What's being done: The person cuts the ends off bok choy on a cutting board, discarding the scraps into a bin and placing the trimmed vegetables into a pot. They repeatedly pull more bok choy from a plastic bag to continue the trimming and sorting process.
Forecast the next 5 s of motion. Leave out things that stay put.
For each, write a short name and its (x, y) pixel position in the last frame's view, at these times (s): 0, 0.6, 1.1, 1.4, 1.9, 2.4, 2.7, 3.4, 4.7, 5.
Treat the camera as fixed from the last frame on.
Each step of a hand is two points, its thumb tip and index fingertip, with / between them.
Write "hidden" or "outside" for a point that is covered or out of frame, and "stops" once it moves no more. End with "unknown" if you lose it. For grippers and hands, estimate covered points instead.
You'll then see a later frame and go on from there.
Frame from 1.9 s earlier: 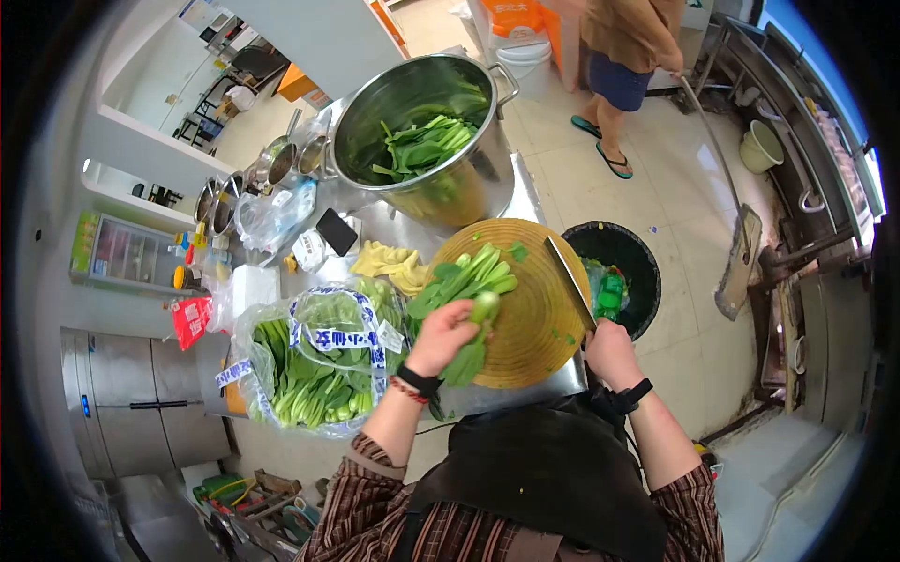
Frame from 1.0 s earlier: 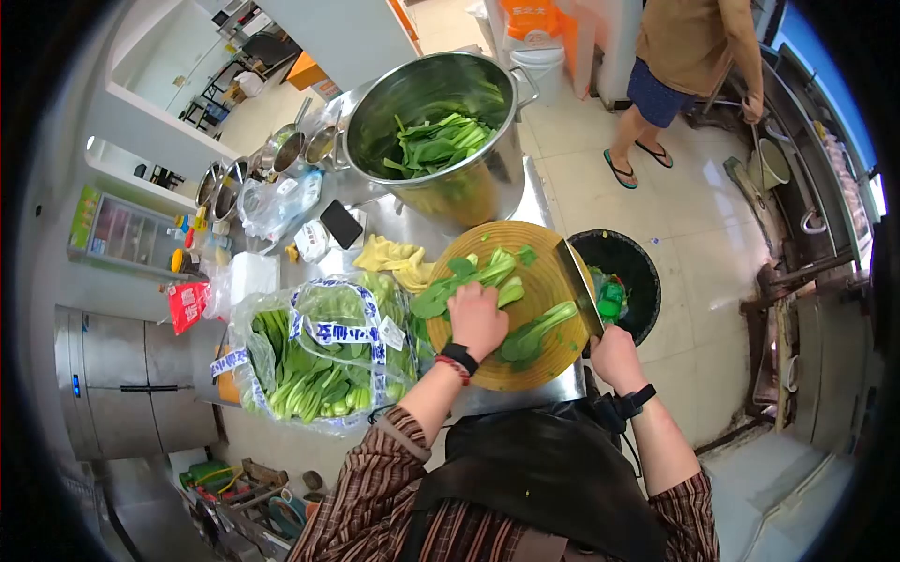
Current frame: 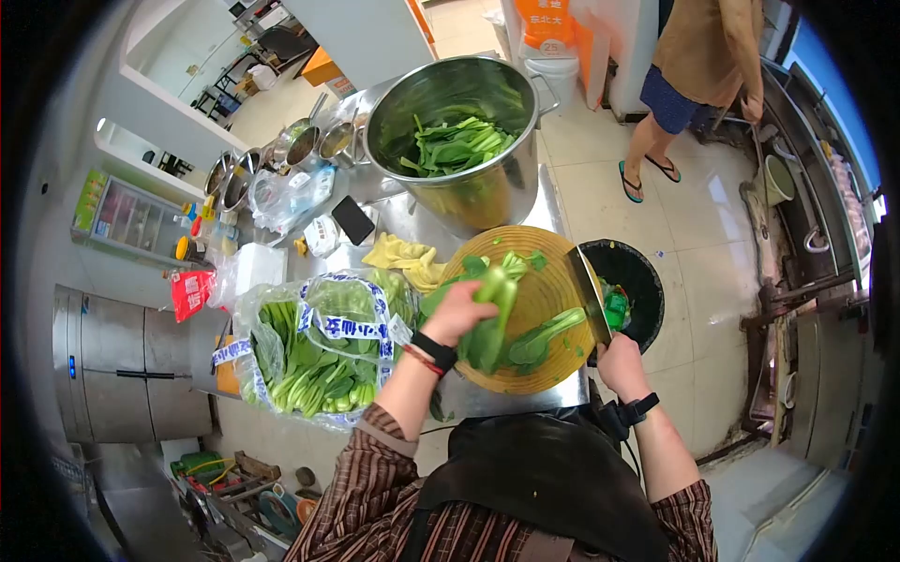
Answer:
large bunch of bok choy: (543, 337) (545, 332) (548, 319) (550, 324) (539, 329) (539, 329) (539, 329) (540, 326) (559, 322) (558, 312)
left hand: (493, 310)/(500, 292) (542, 315)/(537, 295) (556, 311)/(543, 310) (565, 320)/(553, 315) (471, 267)/(473, 261) (514, 292)/(509, 282) (477, 270)/(490, 266) (533, 296)/(529, 284) (566, 346)/(563, 311) (569, 330)/(563, 301)

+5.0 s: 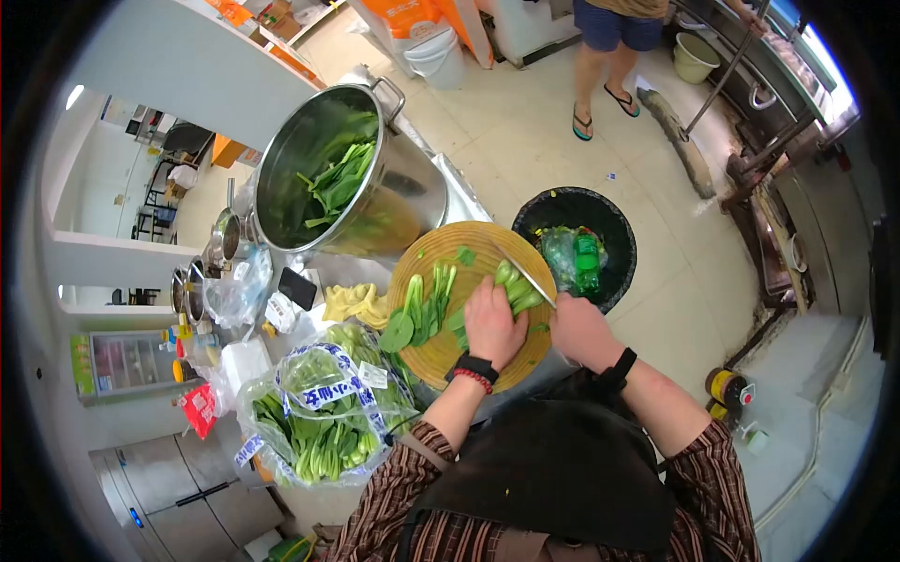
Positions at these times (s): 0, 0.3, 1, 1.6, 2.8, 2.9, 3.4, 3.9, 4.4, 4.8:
kitchen cleaver: (523, 273) (527, 254) (524, 260) (521, 274) (516, 288) (516, 288) (517, 293) (505, 308) (503, 300) (497, 284)
large bunch of bok choy: (503, 299) (509, 295) (510, 293) (508, 301) (501, 306) (501, 306) (497, 307) (484, 313) (484, 312) (483, 319)
left hand: (522, 312)/(502, 288) (527, 311)/(503, 275) (528, 311)/(509, 281) (526, 309)/(512, 275) (524, 307)/(515, 273) (524, 308)/(516, 274) (520, 308)/(508, 278) (505, 323)/(494, 294) (504, 319)/(494, 290) (501, 319)/(492, 299)
right hand: (557, 314)/(563, 318) (566, 301)/(570, 307) (563, 309)/(566, 309) (567, 321)/(571, 322) (566, 340)/(567, 342) (566, 340)/(567, 342) (559, 345)/(561, 346) (546, 359)/(549, 359) (542, 354)/(543, 356) (527, 333)/(528, 334)

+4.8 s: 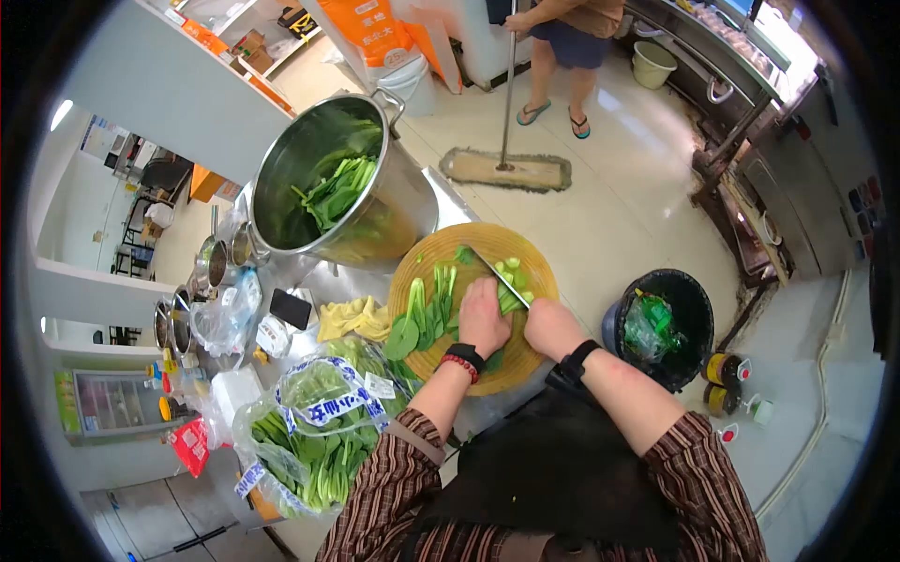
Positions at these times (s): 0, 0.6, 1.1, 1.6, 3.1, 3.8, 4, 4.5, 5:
kitchen cleaver: (499, 277) (513, 290) stops
large bunch of bok choy: (488, 315) (471, 348) stops
left hand: (506, 311)/(496, 291) (456, 308)/(438, 298) (435, 302)/(424, 282) (391, 287)/(389, 284) (430, 289)/(428, 281) (419, 329)/(419, 321) (426, 325)/(426, 315) (417, 317)/(416, 317) (425, 293)/(424, 288)
right hand: (534, 320)/(534, 322) (551, 338)/(552, 339) (546, 336)/(554, 338) (547, 332)/(555, 334) (553, 332)/(555, 334) stops

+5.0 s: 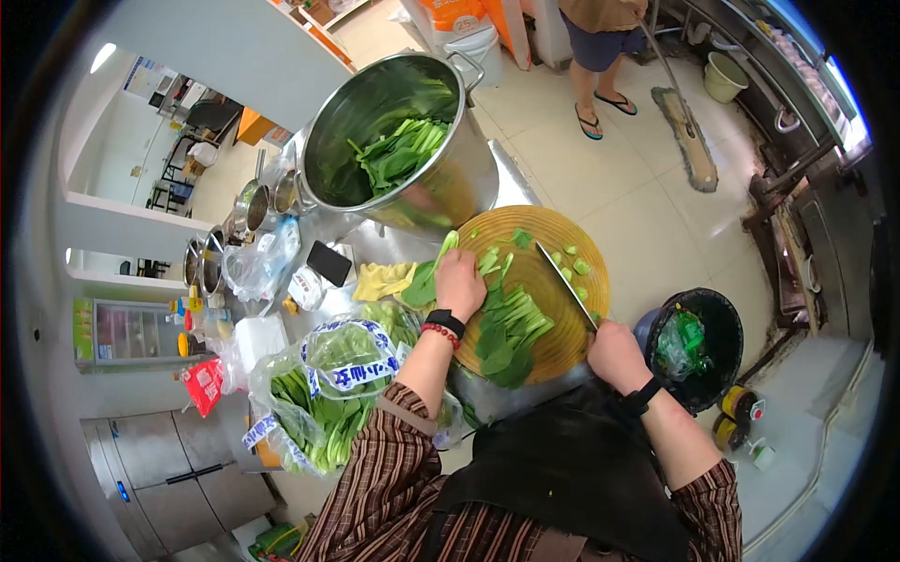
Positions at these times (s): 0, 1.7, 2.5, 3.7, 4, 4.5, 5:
small bunch of bok choy: (463, 277) (466, 275) (465, 275) (477, 273) (491, 280) (489, 275) (489, 272)
left hand: (474, 270)/(474, 266) (486, 266)/(484, 261) (482, 264)/(482, 258) (505, 274)/(498, 263) (519, 278)/(518, 269) (495, 268)/(491, 256) (487, 266)/(491, 255)

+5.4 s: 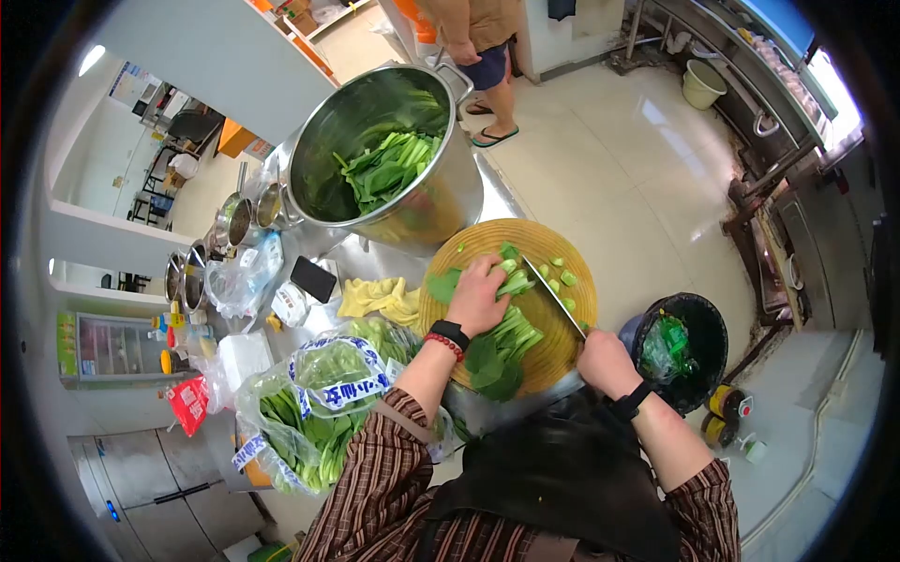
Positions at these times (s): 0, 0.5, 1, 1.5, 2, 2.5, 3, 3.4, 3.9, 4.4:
large bunch of bok choy: (502, 351) (502, 351) (502, 351) (509, 342) (510, 349) (503, 346) (483, 331) (391, 160) stops
small bunch of bok choy: (484, 284) (489, 294) (490, 292) (490, 294) (490, 294) (490, 294) (490, 294) (490, 294) (495, 287) (503, 320)
left hand: (505, 291)/(504, 275) (517, 282)/(515, 278) (512, 293)/(508, 278) (520, 365)/(497, 331) (512, 371)/(502, 342) (505, 366)/(495, 338) (469, 356)/(456, 317) (359, 158)/(343, 150) (492, 288)/(487, 267) (534, 318)/(532, 306)

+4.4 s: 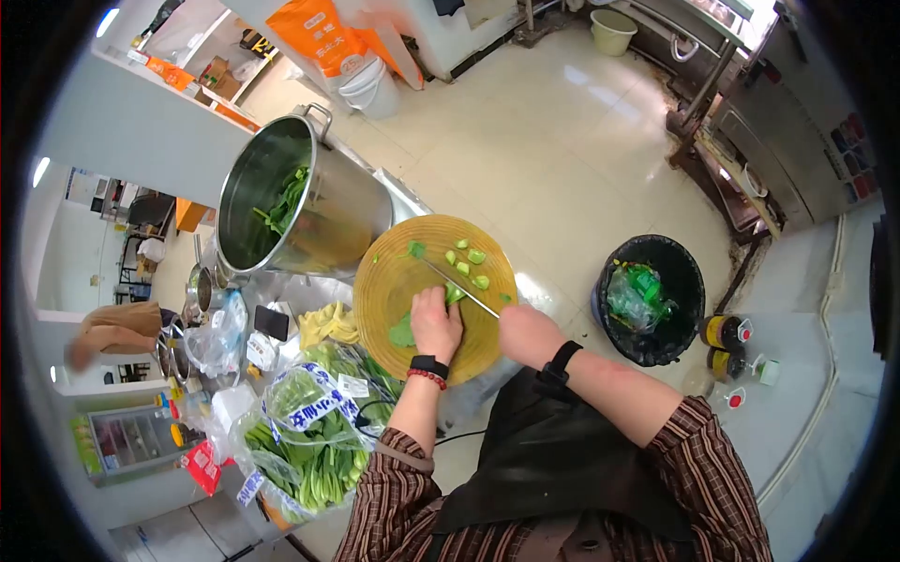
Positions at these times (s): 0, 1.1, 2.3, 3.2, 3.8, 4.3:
kitchen cleaver: (463, 289) (466, 288) (466, 275) (474, 263) (475, 284) (481, 243)
small bunch of bok choy: (430, 313) (437, 315) (429, 313) (444, 294) stops
left hand: (452, 303)/(445, 293) (454, 306)/(446, 293) (455, 308)/(445, 285) (460, 291)/(454, 275) (462, 287)/(464, 273) (460, 294)/(450, 266)
right hand: (509, 330)/(510, 330) (513, 331)/(516, 328) (519, 310)/(524, 312) (513, 300)/(522, 302) (517, 325)/(521, 322) (515, 280)/(519, 285)

